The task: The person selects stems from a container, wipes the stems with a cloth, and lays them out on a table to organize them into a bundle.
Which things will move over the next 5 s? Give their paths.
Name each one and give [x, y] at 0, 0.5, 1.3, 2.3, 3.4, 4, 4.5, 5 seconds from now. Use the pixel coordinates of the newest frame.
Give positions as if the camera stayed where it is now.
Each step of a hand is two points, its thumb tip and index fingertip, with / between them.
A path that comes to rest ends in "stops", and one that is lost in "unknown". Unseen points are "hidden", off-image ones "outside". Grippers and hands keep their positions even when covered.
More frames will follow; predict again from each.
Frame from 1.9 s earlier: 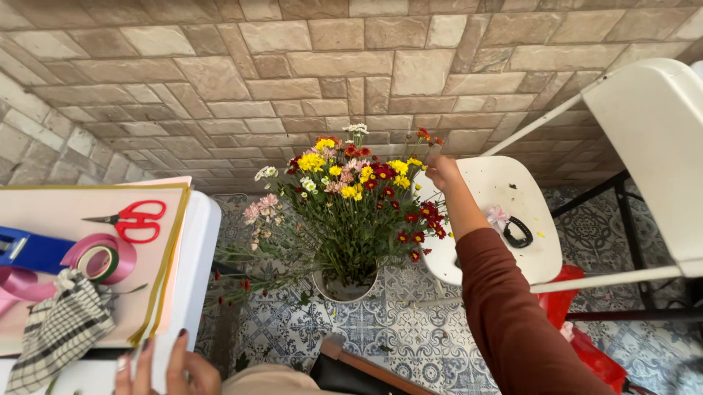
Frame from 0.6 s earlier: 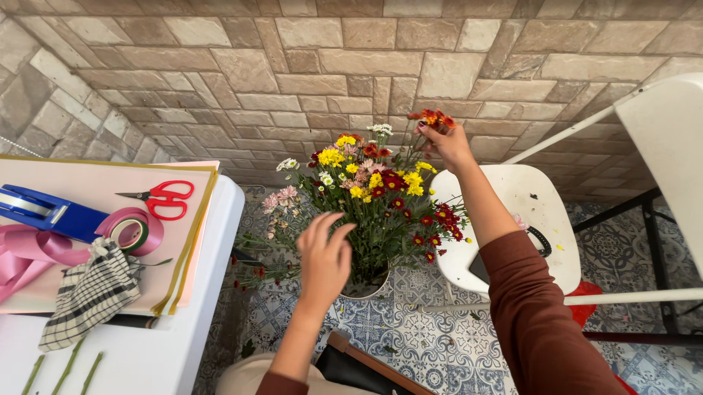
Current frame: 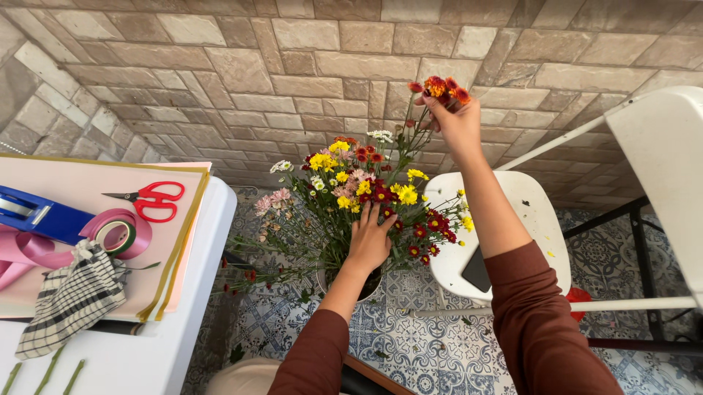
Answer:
orange chrysanthemum stem: [410, 140] [441, 103] [426, 112] [367, 180] [350, 255] [353, 240] [341, 237] [350, 231]
left hand: [385, 238]/[394, 218] [378, 242]/[380, 222] [395, 188]/[382, 152] [368, 232]/[358, 208] [346, 268]/[347, 252] [341, 276]/[357, 264] stops
right hand: [423, 92]/[421, 97] [492, 28]/[500, 22] [480, 7]/[490, 28] [365, 188]/[355, 172] [352, 299]/[349, 265] [358, 297]/[357, 265] [352, 292]/[351, 268] [354, 282]/[357, 255]

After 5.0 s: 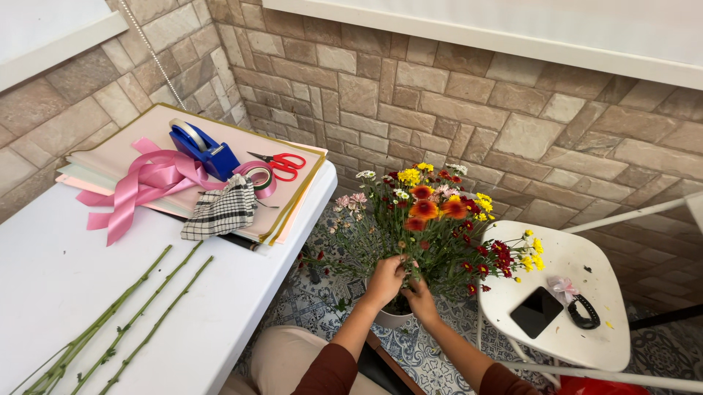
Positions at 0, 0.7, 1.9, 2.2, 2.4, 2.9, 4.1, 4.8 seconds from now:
orange chrysanthemum stem: [413, 239] [318, 248] [283, 214] [349, 194] [374, 188] [359, 206] [386, 227] [363, 213]
checkered cloth: [222, 210] [222, 210] [413, 201] [375, 267] [375, 275] [389, 290] [393, 301] [401, 297]
left hand: [400, 269]/[415, 262] [340, 266]/[336, 279] [315, 245]/[310, 265] [369, 233]/[364, 252] [373, 245]/[375, 256] [372, 247]/[366, 263] [378, 269]/[378, 279] [378, 244]/[372, 264]
right hand: [402, 289]/[409, 267] [377, 238]/[354, 235] [415, 214]/[424, 206] [365, 274]/[370, 241] [374, 266]/[368, 268] [394, 277]/[399, 274] [410, 303]/[395, 306] [420, 293]/[405, 294]

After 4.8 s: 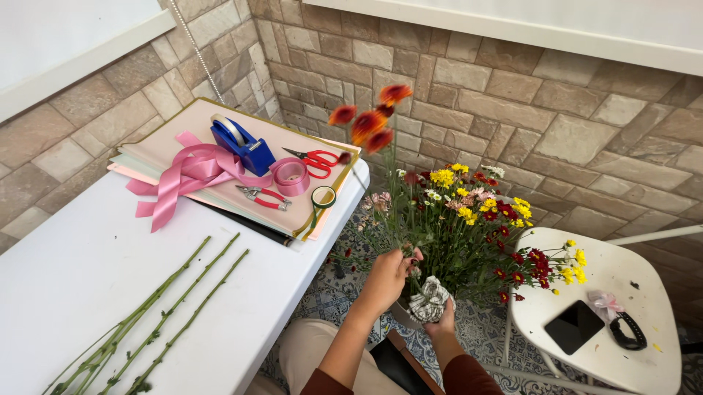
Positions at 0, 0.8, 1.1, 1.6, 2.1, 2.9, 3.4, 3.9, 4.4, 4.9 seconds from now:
orange chrysanthemum stem: [395, 214] [362, 208] [399, 222] [395, 230] [428, 271] [121, 344] [86, 383] outside outside outside
checkered cloth: [428, 301] [416, 315] [426, 280] [410, 289] [400, 280] [412, 158] [237, 182] [240, 188] stops
left hand: [414, 250]/[408, 270] [388, 250]/[399, 251] [397, 275]/[397, 285] [398, 274]/[398, 284] [404, 295]/[406, 304] [246, 311]/[265, 302] [187, 338]/[198, 327] [57, 382]/[68, 367] outside outside
right hand: [449, 298]/[432, 297] [441, 304]/[422, 302] [426, 276]/[408, 274] [415, 293]/[398, 287] [430, 293]/[409, 292] [416, 167]/[429, 154] [241, 210]/[231, 180] [191, 306]/[183, 312] [133, 314]/[121, 313] [142, 311]/[129, 313]

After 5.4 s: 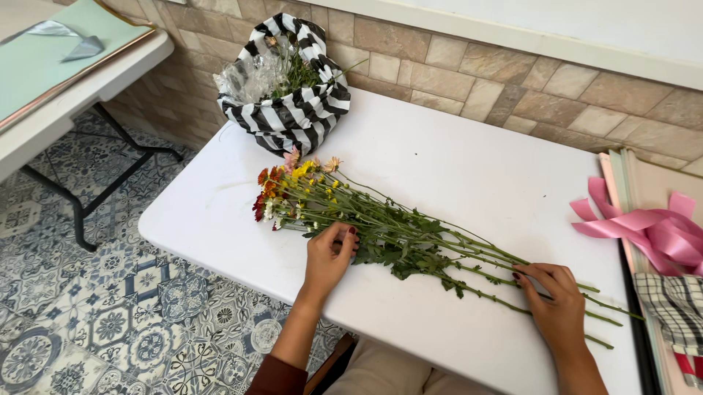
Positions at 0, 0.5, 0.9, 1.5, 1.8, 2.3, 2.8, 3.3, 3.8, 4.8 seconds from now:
orange chrysanthemum stem: [417, 230] [418, 231] [417, 226] [411, 236] [409, 232] [412, 238] [406, 244] [410, 233] [414, 211] [417, 223]
bunch of mixed flower stems: [406, 244] [406, 244] [406, 244] [406, 244] [406, 244] [406, 244] [406, 244] [402, 237] [408, 210] [411, 221]
left hand: [351, 234]/[355, 236] [357, 235]/[360, 233] [357, 236]/[361, 233] [328, 214]/[337, 206] [332, 208]/[338, 202] [313, 209]/[328, 222] [301, 256]/[285, 241] [317, 235]/[296, 226] [340, 196]/[320, 188] [325, 213]/[296, 190]
right hand: [524, 277]/[518, 267] [531, 281]/[525, 272] [530, 282]/[526, 272] [528, 289]/[524, 282] [533, 290]/[527, 284] [522, 295]/[520, 286] [466, 302]/[499, 249] [460, 266]/[472, 242] [473, 240]/[485, 230] [497, 253]/[494, 249]

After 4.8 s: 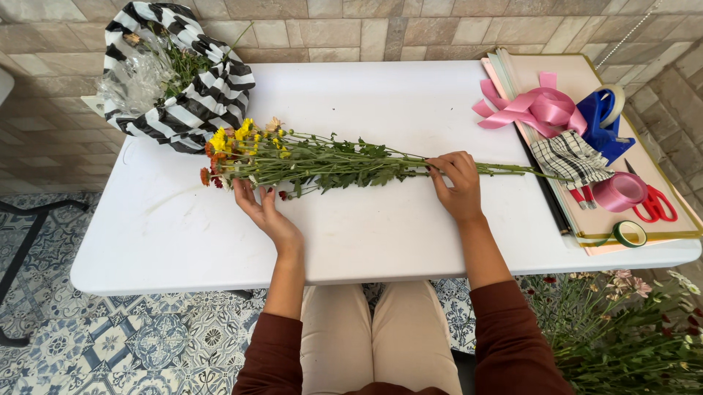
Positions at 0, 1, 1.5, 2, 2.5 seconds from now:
left hand: [270, 189]/[233, 179] [316, 191]/[321, 184] [353, 159]/[339, 152] [332, 162]/[329, 160] [334, 163]/[329, 170]
right hand: [430, 166]/[427, 163] [437, 167]/[433, 164] [446, 163]/[444, 159] [475, 157]/[478, 145] [551, 159]/[564, 152]

